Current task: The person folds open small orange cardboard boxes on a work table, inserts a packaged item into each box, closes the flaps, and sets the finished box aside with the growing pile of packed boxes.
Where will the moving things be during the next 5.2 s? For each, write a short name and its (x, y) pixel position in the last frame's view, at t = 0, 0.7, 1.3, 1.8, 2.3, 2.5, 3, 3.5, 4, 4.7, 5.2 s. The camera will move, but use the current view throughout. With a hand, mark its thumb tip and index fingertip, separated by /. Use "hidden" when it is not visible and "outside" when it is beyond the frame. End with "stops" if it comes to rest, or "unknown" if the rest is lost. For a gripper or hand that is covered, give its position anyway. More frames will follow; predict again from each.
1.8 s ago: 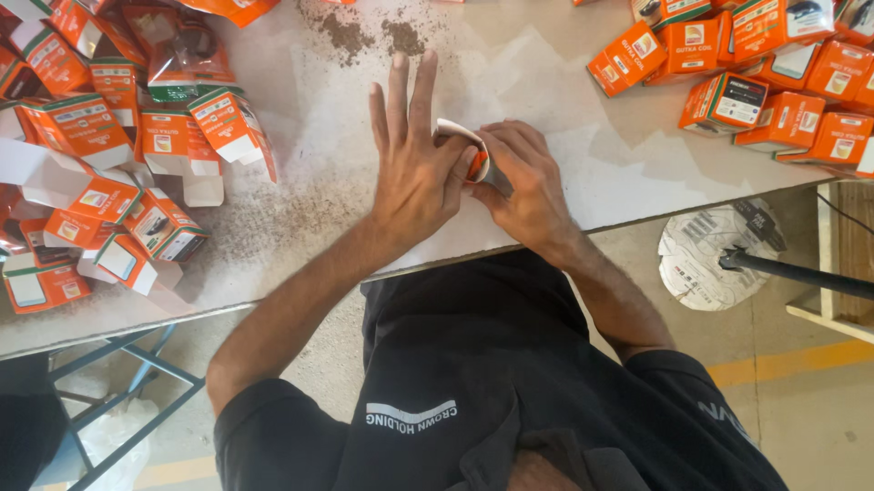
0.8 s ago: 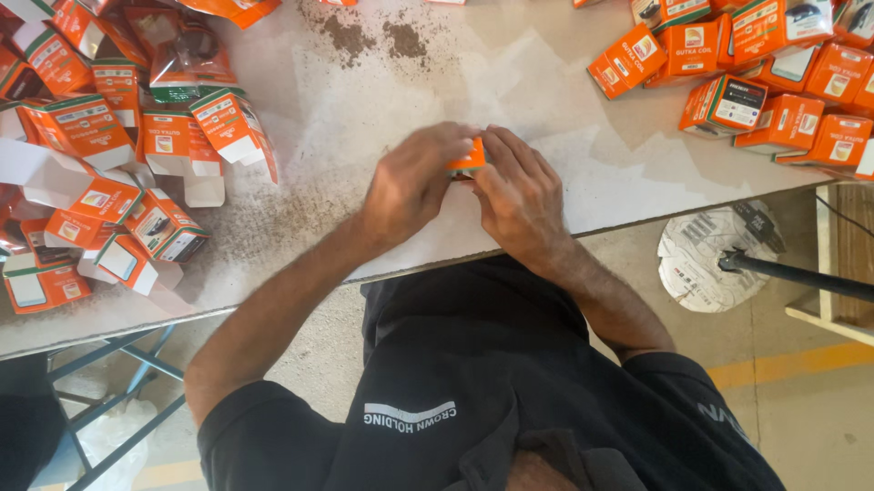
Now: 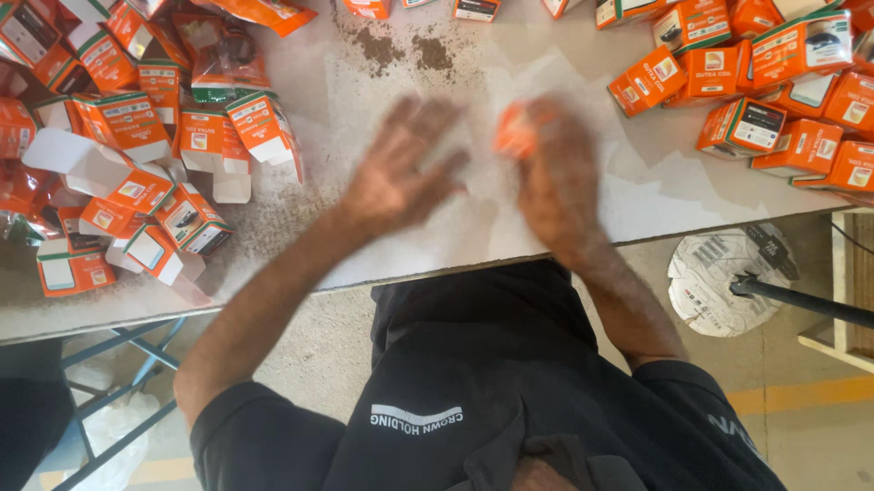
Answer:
small orange cardboard box: hidden (488, 138) (506, 142) (503, 162) (497, 154) (471, 166) (472, 158) (475, 163) (479, 169) (546, 141) hidden
orange and clear plastic packet: hidden hidden hidden (334, 37) (494, 168) (471, 162) (468, 155) hidden hidden hidden hidden
small orange cardboard box: hidden hidden hidden hidden (509, 86) (509, 86) (509, 86) (509, 86) (509, 86) (509, 86) (518, 129)
left hand: (460, 181)/(465, 134) (444, 157)/(492, 98) (375, 94)/(388, 78) (370, 57)/(359, 29) (476, 192)/(498, 177) (451, 186)/(473, 159) (466, 150)/(473, 132) (466, 153)/(470, 147) (470, 195)/(471, 171) (497, 156)/(476, 98) (437, 167)/(438, 134)
right hand: (515, 158)/(526, 114) (487, 182)/(495, 126) (509, 171)/(544, 126) (506, 189)/(521, 140) (499, 193)/(509, 148) (481, 202)/(499, 142) (480, 195)/(503, 140) (485, 192)/(485, 157) (492, 191)/(505, 161) (556, 159)/(572, 117) (510, 172)/(545, 107)

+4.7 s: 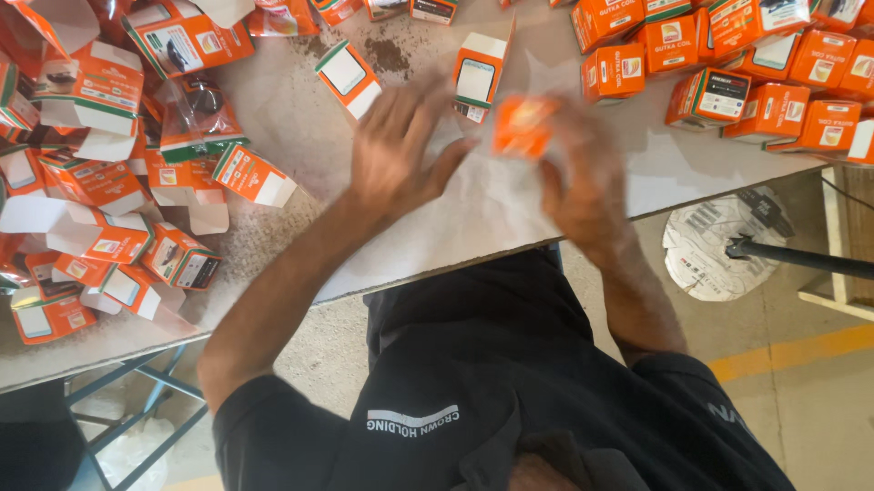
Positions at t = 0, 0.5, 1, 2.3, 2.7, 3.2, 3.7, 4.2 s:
small orange cardboard box: (478, 78) (493, 118) (473, 159) (452, 156) (452, 165) (458, 176) (454, 173) (477, 143)
orange and clear plastic packet: hidden hidden (289, 38) (458, 170) hidden hidden hidden hidden
left hand: (476, 147)/(447, 91) (417, 165)/(414, 132) (299, 61)/(277, 37) (453, 167)/(454, 136) (444, 159)/(447, 157) (454, 203)/(455, 174) (446, 196)/(438, 188) (437, 184)/(435, 149)
right hand: (535, 143)/(546, 101) (491, 162)/(519, 92) (478, 188)/(485, 136) (466, 192)/(462, 141) (464, 186)/(465, 153) (475, 186)/(479, 162) (466, 190)/(479, 169) (497, 157)/(504, 108)

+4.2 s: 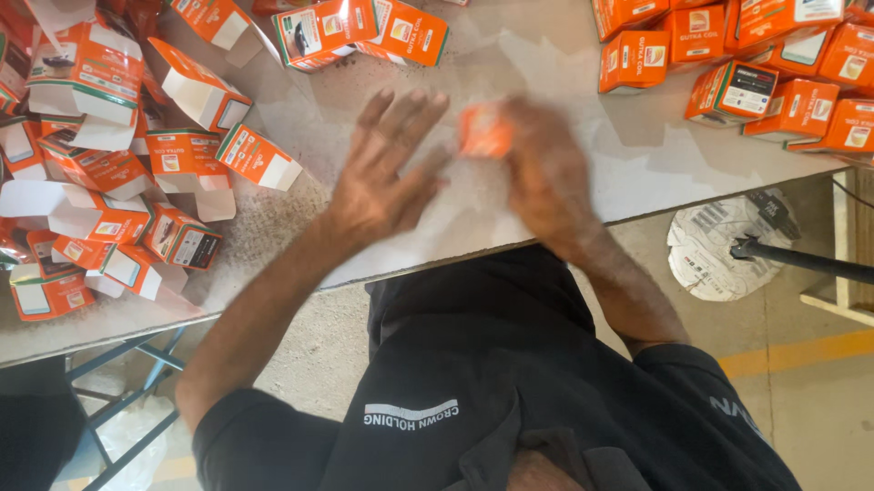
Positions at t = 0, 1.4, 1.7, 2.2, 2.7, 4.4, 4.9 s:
small orange cardboard box: hidden (460, 156) (457, 162) (449, 150) (449, 141) hidden hidden
orange and clear plastic packet: hidden hidden (383, 151) (459, 160) hidden hidden hidden
small orange cardboard box: hidden hidden hidden hidden (358, 13) (383, 33) (461, 150)
left hand: (441, 173)/(441, 137) outside (393, 139)/(366, 121) (454, 171)/(443, 151) (459, 143)/(449, 118) (407, 78)/outside unknown
right hand: (504, 148)/(514, 97) (456, 190)/(467, 134) (458, 191)/(463, 137) (459, 189)/(466, 135) (467, 178)/(465, 134) (476, 163)/(498, 77) (458, 177)/(472, 119)

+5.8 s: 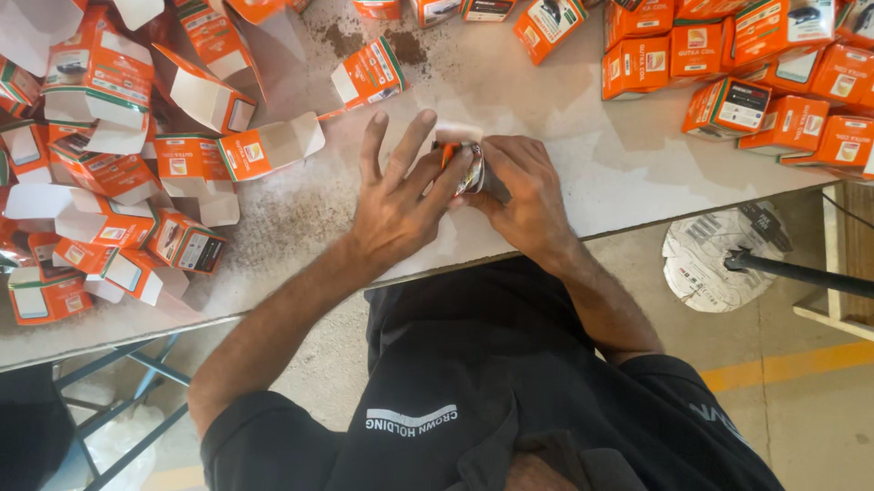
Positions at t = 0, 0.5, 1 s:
orange and clear plastic packet: (460, 166) (457, 148) (451, 151)
left hand: (451, 185)/(458, 151) (460, 151)/(457, 143) (442, 159)/(455, 139)
right hand: (460, 201)/(479, 146) (466, 190)/(478, 136) (466, 184)/(468, 149)

